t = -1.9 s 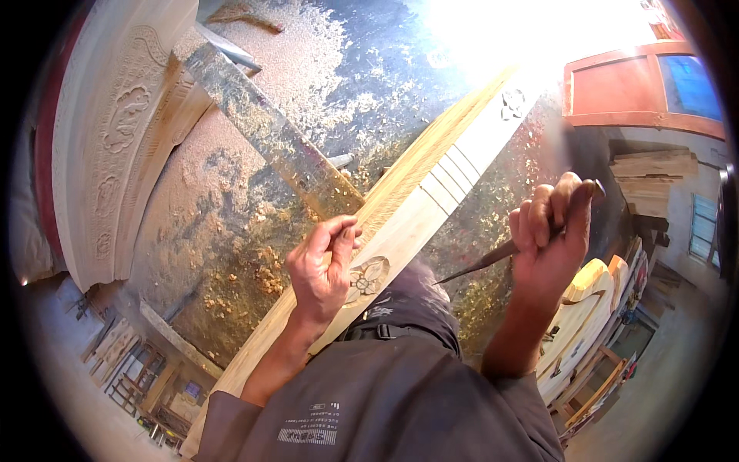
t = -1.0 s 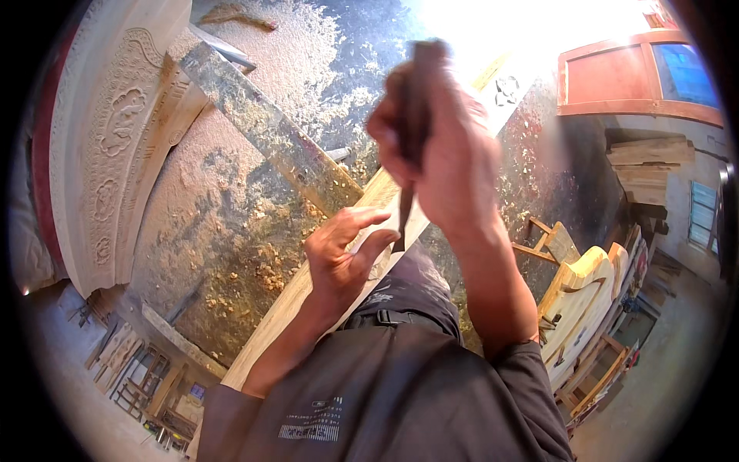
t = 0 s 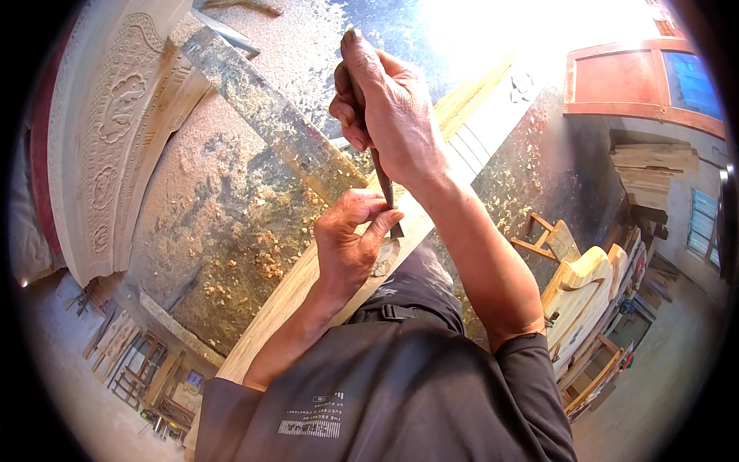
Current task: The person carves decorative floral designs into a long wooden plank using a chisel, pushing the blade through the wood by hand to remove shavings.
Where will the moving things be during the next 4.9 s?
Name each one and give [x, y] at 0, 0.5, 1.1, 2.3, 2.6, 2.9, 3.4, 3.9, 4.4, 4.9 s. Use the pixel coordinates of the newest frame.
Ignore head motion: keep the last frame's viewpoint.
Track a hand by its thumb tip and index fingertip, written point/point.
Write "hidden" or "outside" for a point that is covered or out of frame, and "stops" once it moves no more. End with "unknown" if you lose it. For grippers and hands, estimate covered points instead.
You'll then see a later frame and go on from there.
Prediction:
wood-handled chisel: [372, 148] [368, 150] [372, 153] [351, 162] [353, 162] [342, 166] [364, 146] [494, 265] [494, 264] [491, 259]
left hand: [394, 214]/[389, 203] [392, 212]/[387, 206] [395, 218]/[389, 218] [391, 212]/[383, 209] [391, 209]/[383, 209] [385, 209]/[378, 209] [389, 215]/[380, 206] [451, 267]/[461, 244] [481, 270]/[504, 247] [481, 267]/[503, 243]
right hand: [352, 33]/[340, 86] [340, 40]/[333, 89] [340, 32]/[333, 90] [294, 56]/[307, 108] [296, 58]/[308, 106] [279, 77]/[286, 122] [348, 30]/[324, 93] [578, 274]/[552, 262] [551, 271]/[529, 261] [545, 253]/[527, 254]

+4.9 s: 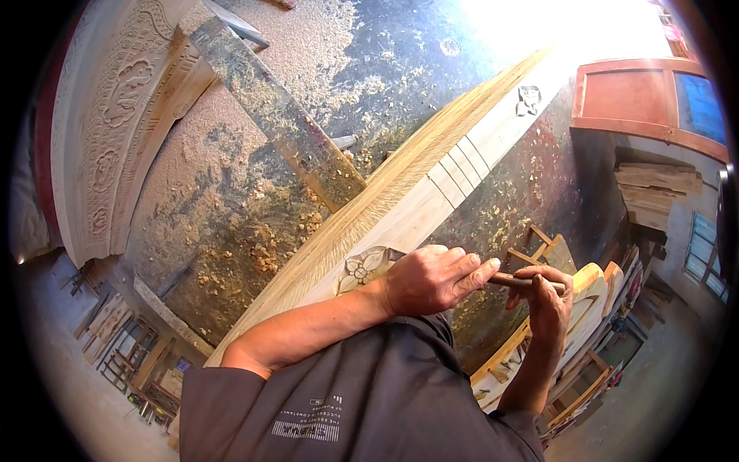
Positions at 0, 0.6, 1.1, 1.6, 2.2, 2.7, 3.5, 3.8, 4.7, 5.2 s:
wood-handled chisel: [483, 275] [486, 234] [495, 277] [521, 260] [487, 280] [466, 295] [462, 300] [460, 296] [461, 286] [460, 282]
left hand: [471, 282]/[495, 260] [462, 248]/[488, 218] [456, 285]/[484, 262] [379, 285]/[385, 264] [386, 285]/[388, 262] [394, 298]/[408, 280] [398, 293]/[431, 267] [399, 292]/[430, 266] [403, 284]/[430, 259] [405, 284]/[426, 258]
right hand: [537, 273]/[520, 272] [538, 213]/[522, 223] [533, 279]/[515, 265] [559, 262]/[546, 260] [528, 282]/[505, 274] [498, 306]/[480, 294] [485, 312]/[472, 298] [483, 307]/[471, 295] [484, 294]/[472, 284] [483, 288]/[469, 280]

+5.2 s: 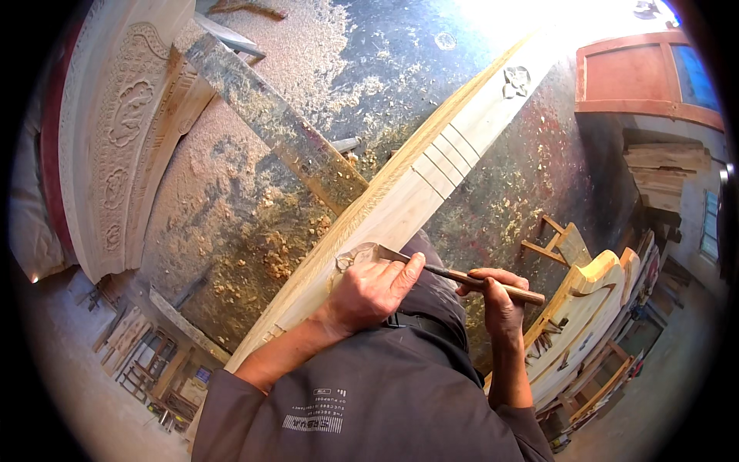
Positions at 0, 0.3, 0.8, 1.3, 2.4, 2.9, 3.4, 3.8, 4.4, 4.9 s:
wood-handled chisel: [457, 276] [457, 272] [457, 261] [460, 279] [464, 266] [468, 267] [488, 295] [305, 206] [244, 232] [257, 212]
left hand: [401, 281]/[419, 253] [400, 278]/[418, 251] [399, 269]/[416, 245] [403, 296]/[431, 275] [429, 317]/[428, 300] [430, 320]/[427, 304] [376, 295]/[365, 275] [351, 270]/[338, 251] [234, 320]/[288, 235] [264, 284]/[294, 215]
right hand: [483, 282]/[469, 274] [484, 275]/[469, 269] [480, 262]/[464, 256] [492, 287]/[473, 276] [503, 277]/[484, 264] [504, 281]/[492, 265] [478, 306]/[492, 272] [237, 225]/[276, 218] [194, 237]/[211, 219] [222, 211]/[199, 163]

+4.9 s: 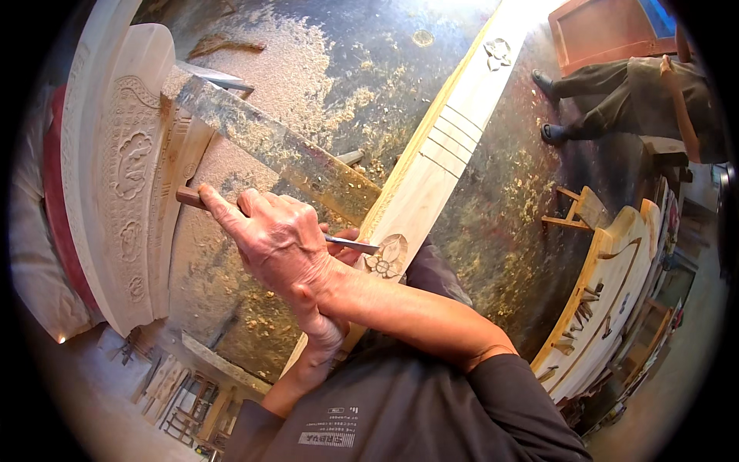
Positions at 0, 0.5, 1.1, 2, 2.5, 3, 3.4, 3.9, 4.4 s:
wood-handled chisel: [277, 223] [283, 224] [281, 228] [286, 217] [286, 215] [287, 212] [302, 196] [287, 209] [291, 202]
left hand: [296, 290]/[314, 224] [301, 285]/[317, 224] [321, 285]/[318, 227] [283, 277]/[323, 220] [289, 275]/[320, 218] [300, 274]/[319, 216] [315, 274]/[329, 210] unknown
right hand: [242, 229]/[212, 185] [248, 231]/[218, 186] [251, 238]/[217, 195] [251, 220]/[223, 175] [248, 215]/[224, 172] [250, 212]/[225, 169] [265, 185]/[250, 137] [255, 209]/[225, 160] [257, 200]/[234, 144]

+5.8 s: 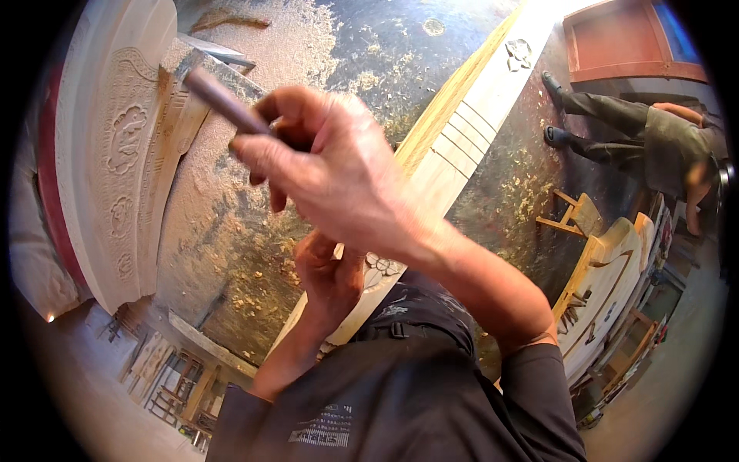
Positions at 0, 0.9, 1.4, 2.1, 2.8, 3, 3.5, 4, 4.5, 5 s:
wood-handled chisel: [294, 156] [344, 157] [355, 149] [361, 152] [348, 150] [357, 150] [358, 154] [366, 153] [371, 146] [376, 137]
left hand: [359, 236]/[362, 233] [385, 220]/[379, 212] [387, 217]/[382, 210] [387, 213]/[378, 212] [363, 209]/[366, 208] [381, 213]/[376, 204] [385, 215]/[383, 204] [387, 213]/[383, 205] [388, 210]/[382, 202] [362, 210]/[366, 205]
right hand: [245, 144]/[257, 133] [278, 34]/[293, 124] [309, 25]/[305, 103] [327, 24]/[317, 84] [311, 6]/[308, 83] [318, 19]/[314, 96] [318, 27]/[312, 102] [329, 20]/[322, 93] [351, 22]/[347, 82] [379, 4]/[368, 60]

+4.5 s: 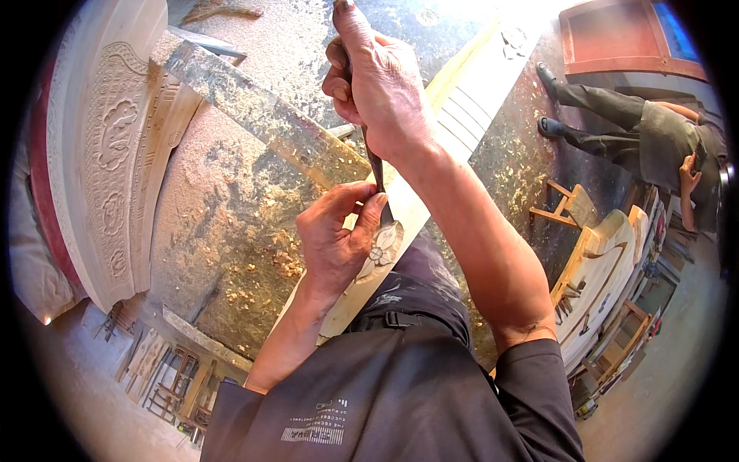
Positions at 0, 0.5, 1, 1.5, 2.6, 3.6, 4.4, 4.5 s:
left hand: [381, 198]/[375, 189] [355, 197]/[359, 192] [378, 199]/[371, 188] [378, 202]/[373, 189] [381, 201]/[373, 188] [385, 205]/[378, 193] stops
right hand: [346, 3]/[340, 65] outside/[363, 43] outside/[345, 61] outside/[334, 70] [342, 7]/[336, 62] outside/[328, 62] [317, 6]/[305, 70] [311, 8]/[299, 69]

